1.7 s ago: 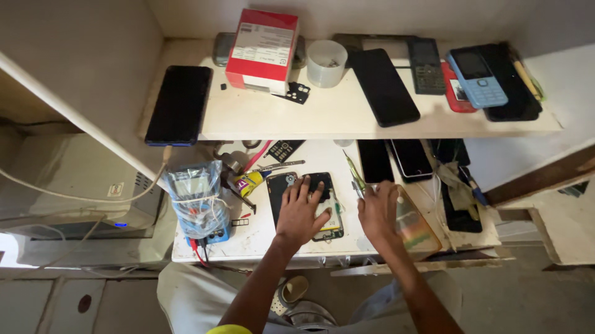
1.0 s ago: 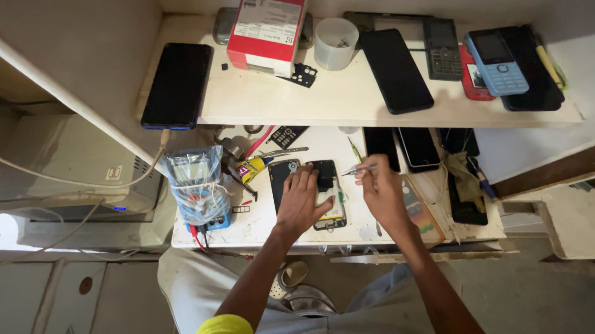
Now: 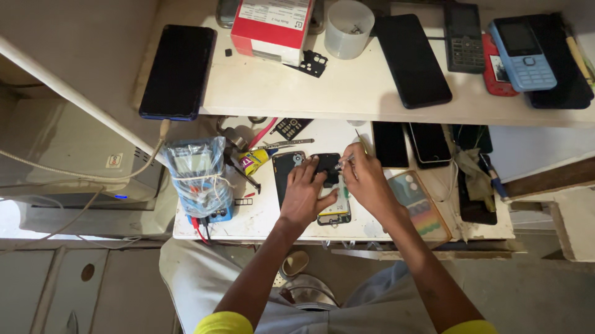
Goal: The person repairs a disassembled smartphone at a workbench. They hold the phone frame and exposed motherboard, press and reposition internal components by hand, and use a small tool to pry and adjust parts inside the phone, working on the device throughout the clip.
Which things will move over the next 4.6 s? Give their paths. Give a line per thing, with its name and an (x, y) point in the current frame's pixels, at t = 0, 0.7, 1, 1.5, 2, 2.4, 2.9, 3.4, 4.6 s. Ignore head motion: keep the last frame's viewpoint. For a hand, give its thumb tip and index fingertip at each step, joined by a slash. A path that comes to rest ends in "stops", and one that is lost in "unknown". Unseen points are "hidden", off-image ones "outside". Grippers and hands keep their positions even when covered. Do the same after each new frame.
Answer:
metal tweezers: (345, 161) (345, 158) (339, 158) (333, 161) hidden hidden hidden hidden hidden
right hand: (344, 163)/(347, 156) (342, 157)/(346, 152) (338, 157)/(342, 154) (336, 163)/(336, 157) (331, 164)/(335, 153) (328, 164)/(333, 157) (331, 157)/(332, 154) (338, 158)/(332, 147) (321, 158)/(319, 159)

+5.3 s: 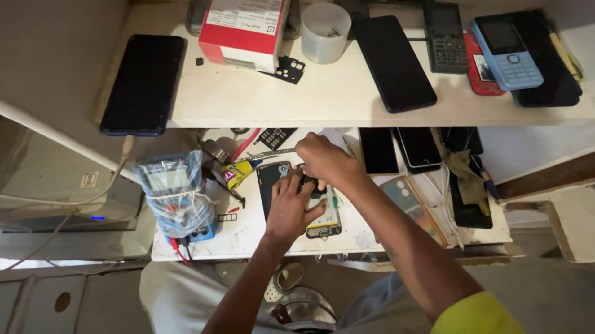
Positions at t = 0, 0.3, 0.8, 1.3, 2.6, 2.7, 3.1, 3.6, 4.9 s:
right hand: (312, 168)/(315, 168) (328, 167)/(325, 164) (316, 163)/(328, 159) (322, 156)/(324, 157) (327, 163)/(329, 160) (328, 162)/(320, 160) (328, 158)/(329, 161) (327, 164)/(324, 162) (319, 157)/(320, 160)

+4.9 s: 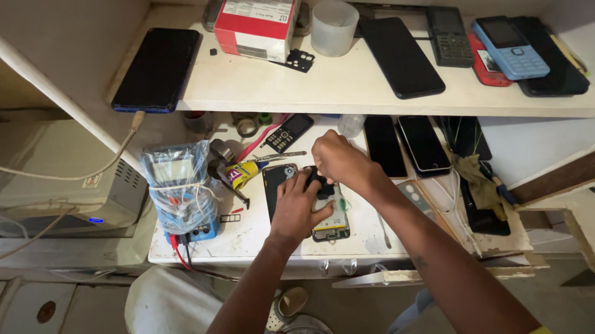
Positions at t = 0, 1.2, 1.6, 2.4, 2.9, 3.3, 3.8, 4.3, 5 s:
left hand: (332, 206)/(320, 185) (330, 206)/(316, 183) (331, 205)/(312, 175) (331, 205)/(314, 178) (332, 206)/(320, 177) stops
right hand: (325, 165)/(326, 168) (323, 164)/(335, 174) (326, 167)/(331, 168) (330, 171)/(341, 172) (333, 150)/(340, 152) (331, 153)/(336, 156) (332, 157)/(337, 155) (329, 154)/(332, 153) (324, 154)/(324, 153)

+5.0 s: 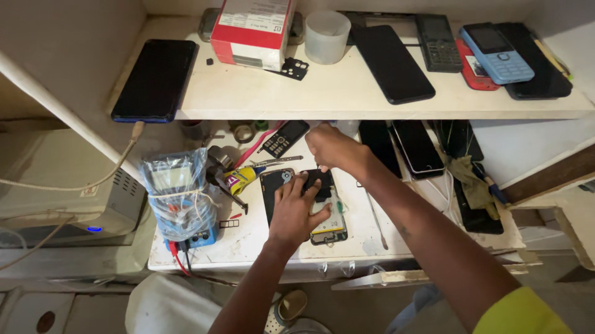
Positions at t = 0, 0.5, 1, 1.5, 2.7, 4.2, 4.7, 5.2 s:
right hand: (321, 158)/(320, 156) (320, 160)/(307, 150) (316, 160)/(319, 156) (317, 161)/(325, 158) (323, 160)/(323, 158) (315, 161)/(324, 162) (311, 158)/(299, 148) (311, 156)/(304, 153)

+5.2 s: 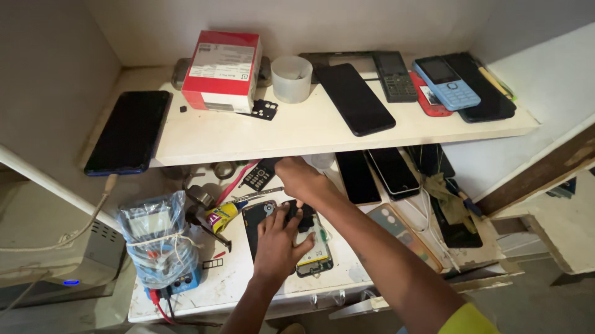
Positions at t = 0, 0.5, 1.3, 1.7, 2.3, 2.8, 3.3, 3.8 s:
right hand: (294, 184)/(287, 182) (297, 184)/(292, 180) (300, 189)/(292, 184) (298, 186)/(291, 181) (302, 191)/(298, 185) (298, 188)/(291, 183) (305, 191)/(301, 184) (298, 188)/(305, 184)

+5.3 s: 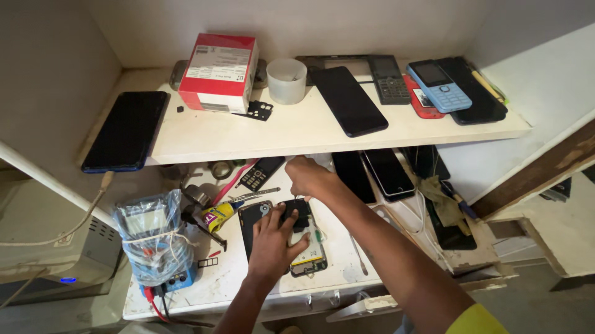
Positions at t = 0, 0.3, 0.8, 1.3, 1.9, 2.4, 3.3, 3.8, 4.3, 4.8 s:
metal tweezers: (296, 196) (295, 195) (295, 196) (295, 195) (293, 196) hidden hidden (294, 192) (294, 188) (285, 190)
right hand: (300, 191)/(303, 187) (301, 186)/(299, 181) (301, 190)/(303, 187) (296, 189)/(298, 183) (298, 189)/(294, 187) (293, 189)/(290, 188) (296, 188)/(296, 186) (299, 187)/(300, 188) (300, 183)/(299, 187) (289, 188)/(291, 191)

